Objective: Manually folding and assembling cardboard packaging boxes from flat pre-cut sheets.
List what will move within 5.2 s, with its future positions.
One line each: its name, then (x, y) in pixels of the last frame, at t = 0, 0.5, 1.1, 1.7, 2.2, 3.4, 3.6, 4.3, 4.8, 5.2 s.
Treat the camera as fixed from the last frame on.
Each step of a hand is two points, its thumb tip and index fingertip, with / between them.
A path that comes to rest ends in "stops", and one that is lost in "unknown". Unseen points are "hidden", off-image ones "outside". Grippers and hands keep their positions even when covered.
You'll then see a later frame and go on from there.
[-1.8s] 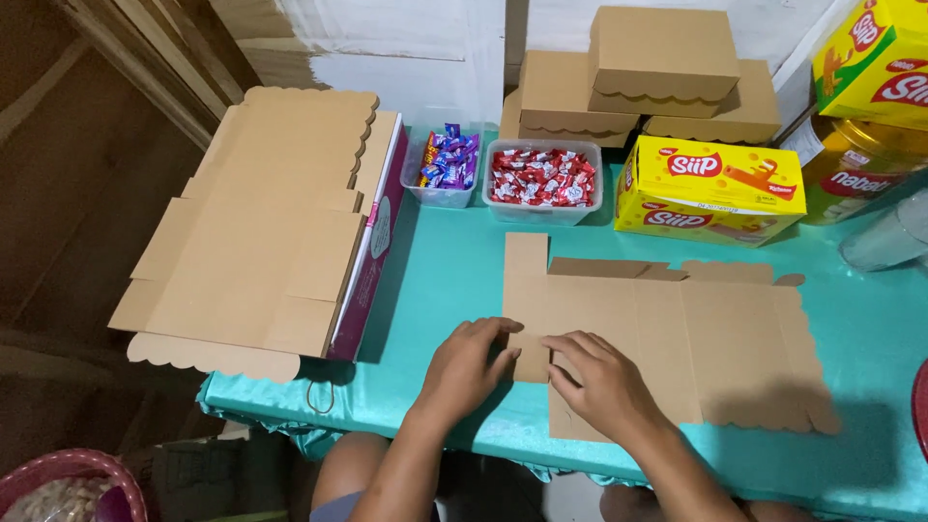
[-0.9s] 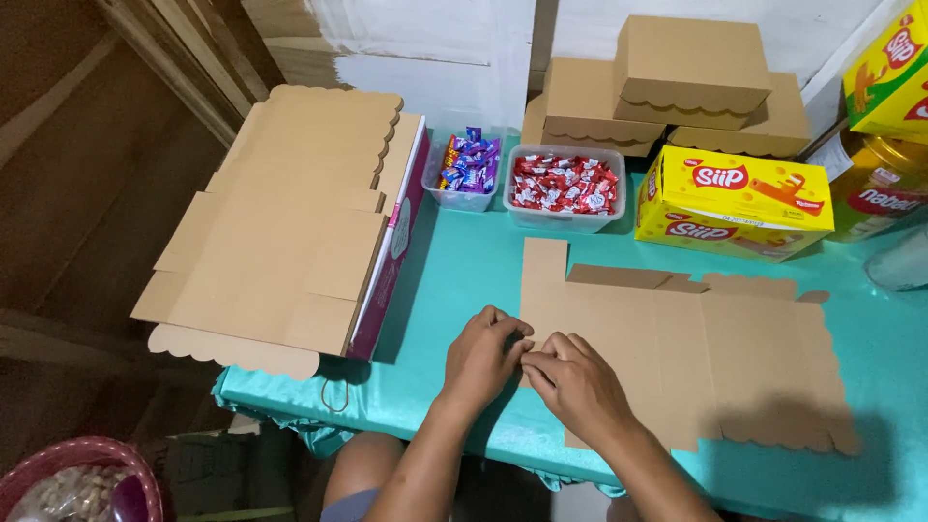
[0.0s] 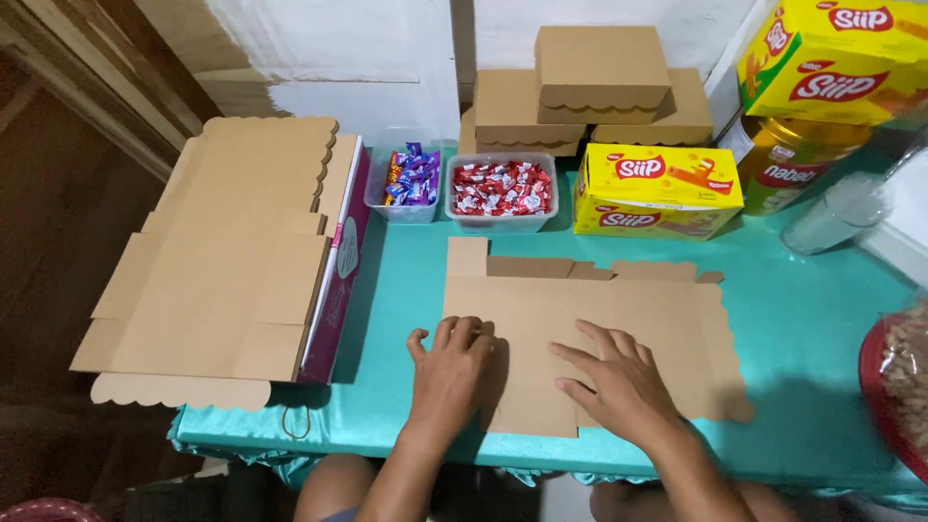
brown scalloped cardboard box blank: (583, 345) (589, 338) (586, 333) (582, 331) (587, 336) (543, 324) (543, 325) (538, 324) (537, 324) (528, 323)
left hand: (475, 361)/(491, 332) (485, 354)/(505, 353) (497, 344)/(494, 345) (482, 341)/(483, 340) (480, 342)/(482, 339) (538, 388)/(543, 371) (536, 370)/(541, 370) (518, 356)/(519, 354) (512, 355)/(517, 352) (503, 354)/(505, 351)
right hand: (563, 384)/(552, 349) (568, 431)/(544, 369) (575, 357)/(571, 360) (564, 357)/(562, 359) (497, 351)/(497, 355) (563, 399)/(557, 380) (566, 381)/(566, 386) (563, 372)/(559, 370) (528, 363)/(527, 367) (562, 364)/(558, 351)

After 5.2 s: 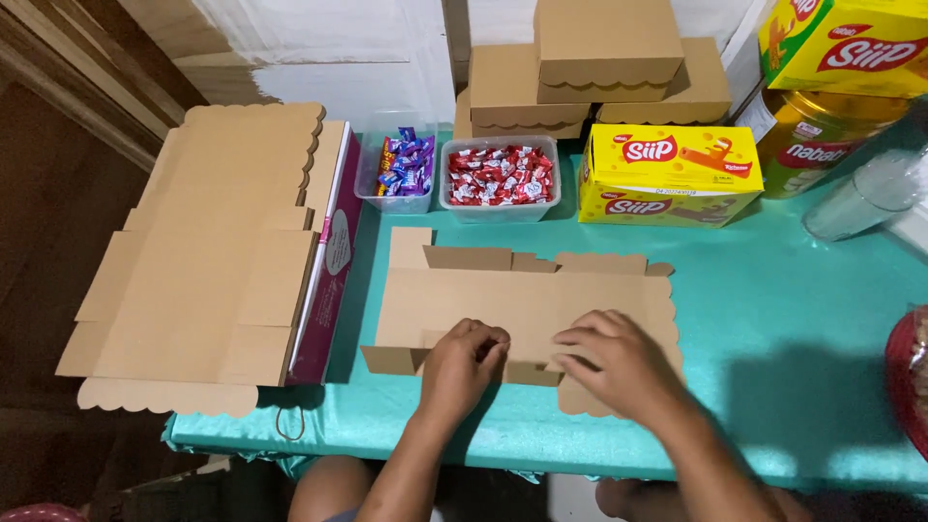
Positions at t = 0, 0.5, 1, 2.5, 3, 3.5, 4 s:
left hand: (502, 349)/(504, 345) (506, 338)/(513, 328) (564, 381)/(563, 376) (534, 358)/(543, 356) (544, 366)/(555, 360) (652, 391)/(638, 384) (634, 367)/(639, 364)
right hand: (563, 359)/(559, 346) (620, 431)/(593, 345) (623, 391)/(608, 377) (546, 358)/(551, 363) (607, 385)/(603, 365) (655, 409)/(648, 392) (653, 380)/(654, 381)

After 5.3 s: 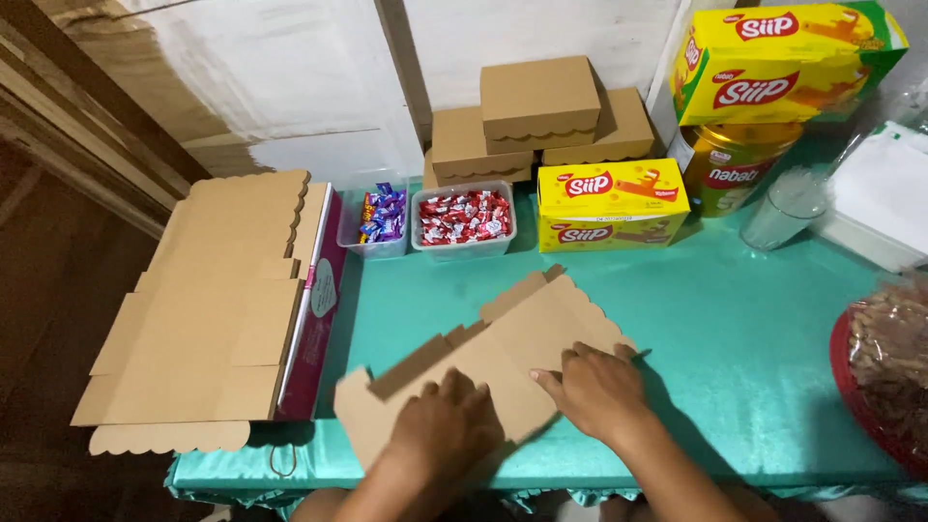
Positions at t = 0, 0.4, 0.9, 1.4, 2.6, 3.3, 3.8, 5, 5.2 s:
brown scalloped cardboard box blank: (490, 374) (532, 402) (541, 398) (542, 390) (534, 401) (532, 389) (543, 382) (523, 380) (521, 381)
left hand: (503, 433)/(480, 390) (533, 460)/(512, 453) (508, 417)/(519, 394) (525, 335)/(495, 295) (535, 438)/(504, 381) (496, 345)/(495, 326) (485, 347)/(468, 315) (422, 334)/(418, 293) (413, 331)/(419, 291)
right hand: (535, 373)/(569, 374) (506, 382)/(534, 329) (519, 356)/(522, 314) (545, 332)/(558, 284) (564, 459)/(563, 392) (523, 356)/(522, 317) (489, 304)/(477, 285) (463, 310)/(449, 303) (460, 308)/(448, 302)

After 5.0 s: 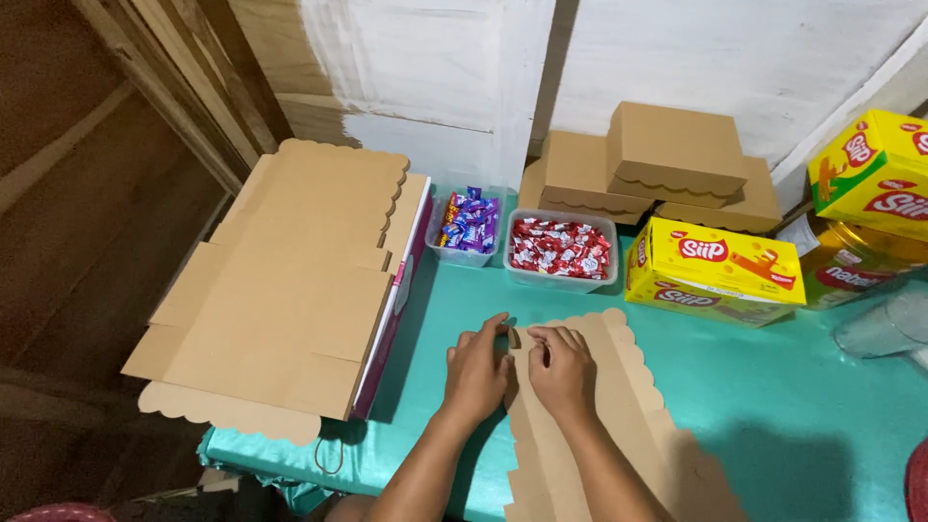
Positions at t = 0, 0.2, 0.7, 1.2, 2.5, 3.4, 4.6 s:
left hand: (502, 362)/(505, 319) (496, 359)/(509, 318) (492, 352)/(513, 329) (493, 349)/(509, 324) (511, 353)/(510, 361) stops
right hand: (542, 346)/(530, 335) (542, 343)/(531, 334) (530, 352)/(529, 352) (519, 361)/(521, 359) (524, 359)/(524, 360) (524, 361)/(520, 357) (522, 358)/(518, 354)

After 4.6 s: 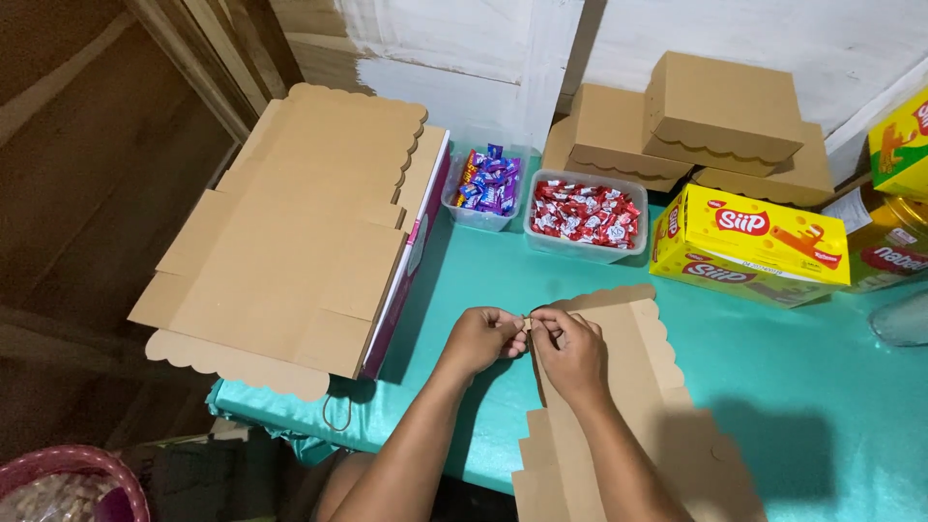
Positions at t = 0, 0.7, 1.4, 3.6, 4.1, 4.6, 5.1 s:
brown scalloped cardboard box blank: (621, 421) (619, 420) (599, 425) (594, 421) stops

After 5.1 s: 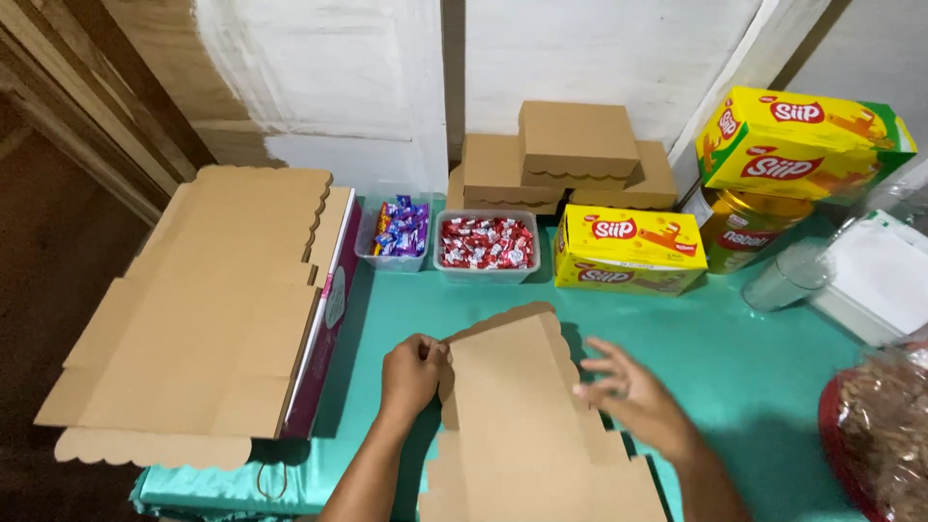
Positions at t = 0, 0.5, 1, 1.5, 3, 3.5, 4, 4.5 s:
brown scalloped cardboard box blank: (525, 432) (562, 425) (565, 445) (561, 447) (553, 454) stops
left hand: (439, 348)/(446, 355) (480, 374)/(466, 381) (480, 359)/(469, 316) (463, 353)/(471, 355) (465, 364)/(475, 368) stops
right hand: (581, 383)/(588, 338) (585, 380)/(566, 347) (552, 382)/(518, 357) (553, 386)/(524, 361) (483, 355)/(483, 364) (481, 355)/(484, 361) (482, 355)/(488, 361) (480, 357)/(477, 367)

